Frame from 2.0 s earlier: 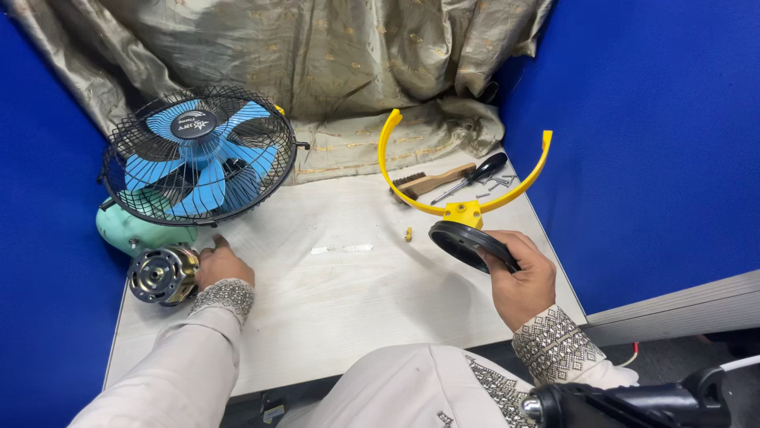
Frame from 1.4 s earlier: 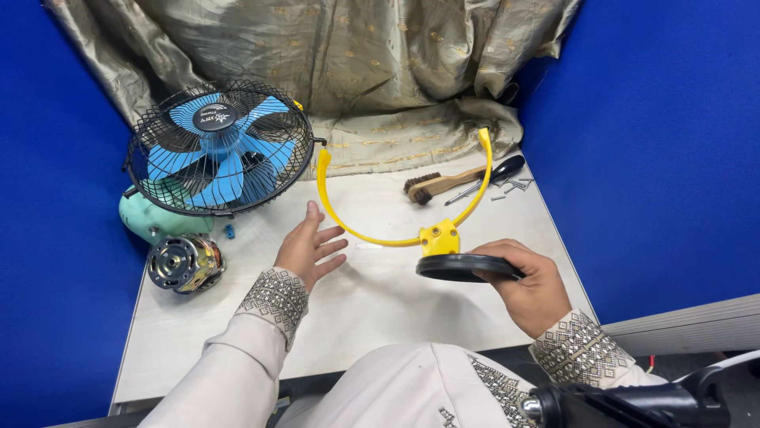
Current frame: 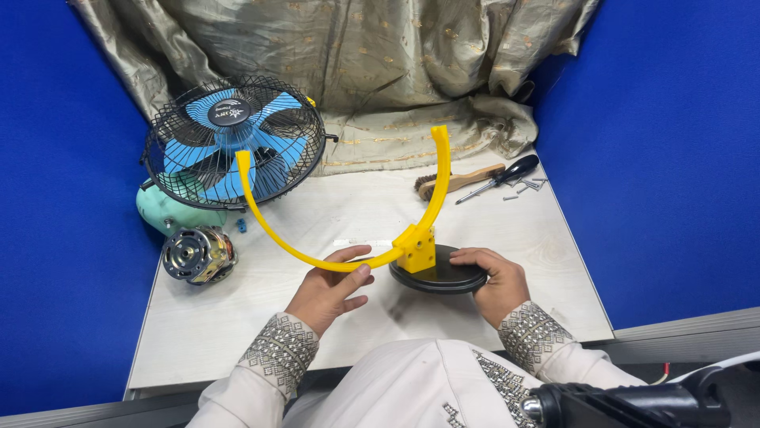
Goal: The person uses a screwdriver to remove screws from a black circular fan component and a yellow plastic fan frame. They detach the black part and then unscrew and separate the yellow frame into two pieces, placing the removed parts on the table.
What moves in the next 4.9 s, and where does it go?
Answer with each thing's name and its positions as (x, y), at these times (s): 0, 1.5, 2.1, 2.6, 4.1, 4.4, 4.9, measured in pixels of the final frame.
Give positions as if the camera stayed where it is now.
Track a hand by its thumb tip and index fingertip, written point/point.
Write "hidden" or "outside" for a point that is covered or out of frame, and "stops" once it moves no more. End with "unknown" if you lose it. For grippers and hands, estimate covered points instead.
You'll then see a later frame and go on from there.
yellow fan frame with black round base: (416, 248) (368, 245) (356, 232) (339, 246) (348, 258) (382, 264) (421, 272)
black-handled screwdriver: (500, 178) (499, 188) (511, 154) (494, 195) (520, 225) (494, 264) (506, 259)
left hand: (366, 270)/(370, 253) (358, 255)/(348, 240) (345, 242)/(339, 233) (328, 258)/(323, 249) (336, 269)/(329, 260) (371, 275)/(366, 268) (414, 288)/(410, 283)
right hand: (475, 280)/(453, 261) (506, 196)/(496, 176) (515, 167)/(511, 150) (494, 209)/(489, 197) (512, 239)/(519, 217) (507, 284)/(499, 258) (506, 287)/(506, 254)

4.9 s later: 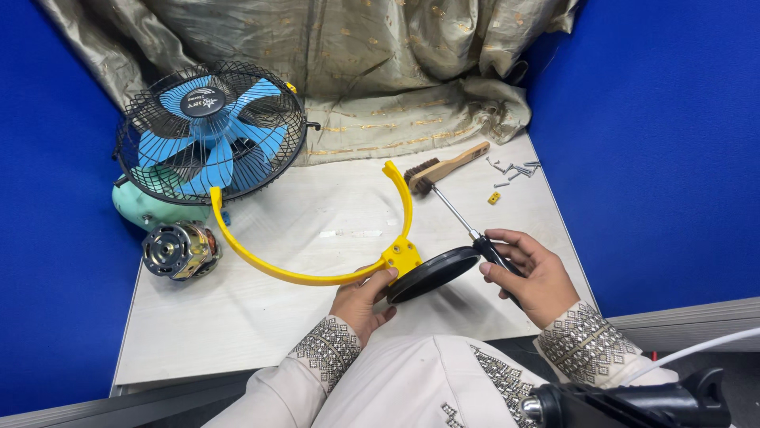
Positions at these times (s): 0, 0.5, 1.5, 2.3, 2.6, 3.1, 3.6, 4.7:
yellow fan frame with black round base: (401, 257) (408, 257) (419, 250) (349, 223) (323, 224) (321, 227) (308, 221) (300, 220)
black-handled screwdriver: (481, 243) (486, 211) (485, 255) (482, 251) (454, 264) (443, 269) (431, 265) (418, 262)
small metal screw: hidden hidden hidden hidden (354, 227) (354, 234) (339, 232) (330, 230)
left hand: (393, 273)/(391, 269) (401, 258)/(400, 267) (445, 260)/(419, 227) (351, 185)/(368, 191) (323, 184)/(337, 199) (331, 191)/(339, 204) (328, 185)/(332, 197) (313, 183)/(317, 195)
right hand: (484, 271)/(486, 238) (483, 232)/(490, 203) (481, 252)/(478, 251) (507, 269)/(488, 241) (486, 285)/(463, 255) (472, 283)/(448, 261) (465, 262)/(441, 265) (446, 259)/(425, 262)

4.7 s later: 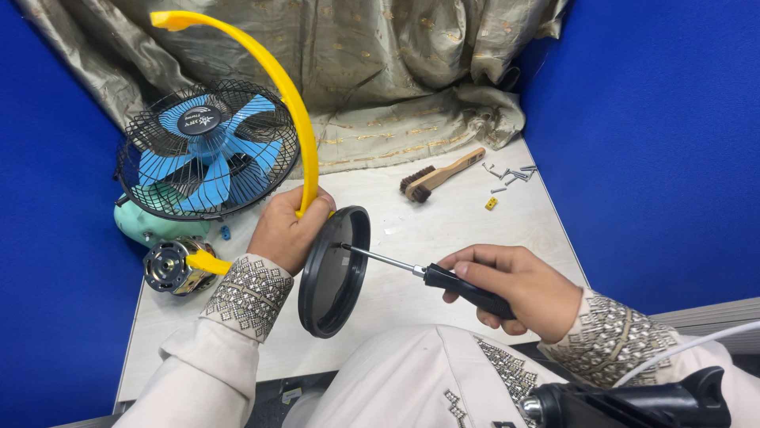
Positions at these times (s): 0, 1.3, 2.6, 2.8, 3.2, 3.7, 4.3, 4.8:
right hand: (457, 270)/(436, 274) (465, 285)/(439, 274) (454, 278)/(447, 270) (451, 283)/(442, 259) (460, 271)/(452, 256) (459, 269)/(455, 255) (452, 286)/(449, 254) (454, 282)/(451, 253)

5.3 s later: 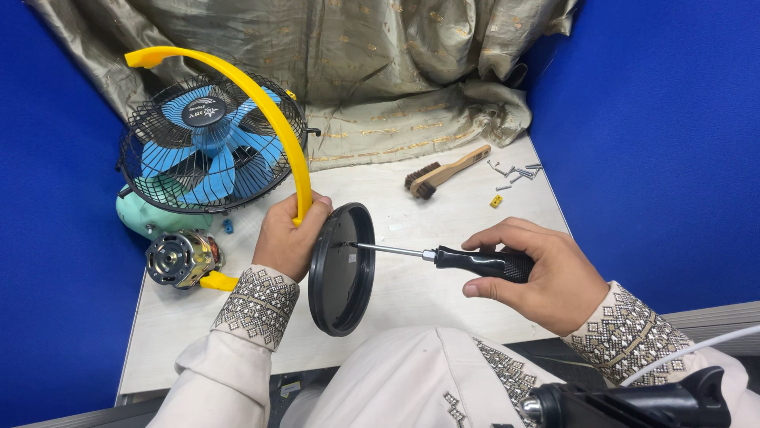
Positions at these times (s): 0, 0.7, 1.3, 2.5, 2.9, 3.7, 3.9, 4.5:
yellow fan frame with black round base: (311, 238) (312, 238) (314, 240) (313, 241) (312, 239) (331, 238) (348, 238) (351, 239)
black-handled screwdriver: (439, 257) (440, 259) (443, 260) (442, 267) (443, 264) (430, 229) (405, 220) (406, 217)
small metal screw: (347, 244) (346, 244) (350, 244) (351, 247) (350, 244) (362, 246) (380, 244) (385, 246)
left hand: (327, 202)/(329, 215) (328, 202)/(328, 214) (330, 203)/(331, 215) (328, 205)/(329, 216) (328, 202)/(330, 215) (346, 203)/(347, 213) (361, 200)/(361, 211) (366, 199)/(366, 212)
right hand: (464, 288)/(463, 248) (477, 257)/(472, 261) (476, 266)/(479, 262) (469, 288)/(456, 252) (465, 298)/(448, 249) (417, 264)/(421, 261) (388, 249)/(393, 254) (388, 251)/(391, 247)

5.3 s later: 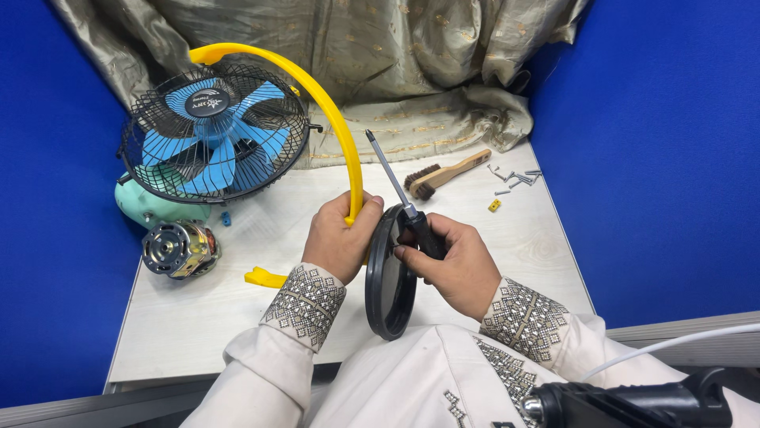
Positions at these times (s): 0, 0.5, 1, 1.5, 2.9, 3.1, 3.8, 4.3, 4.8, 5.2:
yellow fan frame with black round base: (362, 238) (364, 238) (364, 237) (366, 237) (364, 238) (363, 239) (336, 238) stops
black-handled screwdriver: (416, 219) (417, 222) (417, 225) (419, 222) (424, 229) (420, 232) (530, 241) (550, 222) (488, 209) (516, 211)
small metal screw: (395, 247) (398, 247) (399, 246) (401, 244) (402, 248) (401, 249) (508, 249) (529, 220) (549, 192) (549, 192)
left hand: (378, 200)/(377, 212) (381, 201)/(380, 212) (382, 200)/(380, 212) (382, 199)/(380, 212) (383, 202)/(380, 214) (382, 201)/(379, 214) (349, 202)/(352, 214) stops
right hand: (399, 253)/(398, 243) (401, 251)/(400, 250) (405, 250)/(403, 255) (404, 246)/(404, 252) (413, 262)/(409, 255) (415, 263)/(411, 256) (506, 255)/(510, 256) (528, 235)/(533, 232) (483, 229)/(492, 206) (506, 229)/(518, 212)

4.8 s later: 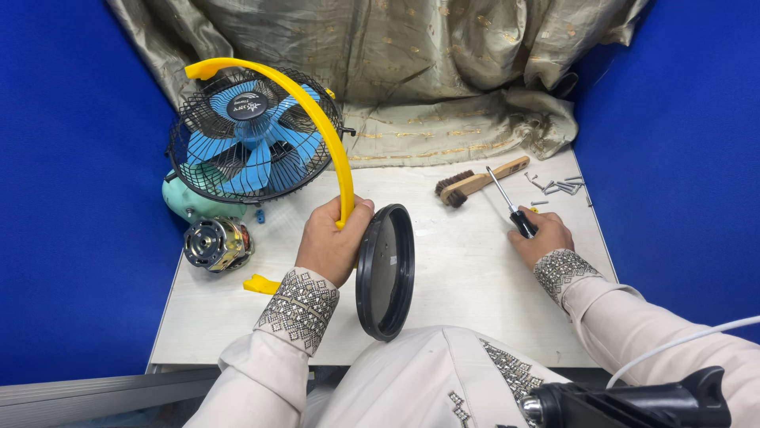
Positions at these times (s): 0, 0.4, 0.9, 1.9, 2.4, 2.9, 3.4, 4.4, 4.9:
yellow fan frame with black round base: (355, 240) (356, 240) (355, 239) (354, 238) (354, 240) (347, 236) (342, 238) (336, 240) (335, 241)
black-handled screwdriver: (518, 216) (549, 220) (557, 214) (471, 285) (468, 287) (463, 278) (454, 288) (452, 273) (452, 272)
small yellow connector block: (533, 210) (537, 211) (562, 201) stops
right hand: (511, 237)/(522, 213) (537, 238)/(550, 221) (541, 232)/(558, 222) (502, 306)/(474, 265) (506, 300)/(470, 270) (486, 308)/(471, 272) (489, 288)/(465, 304) (486, 297)/(477, 285) (488, 294)/(480, 282)

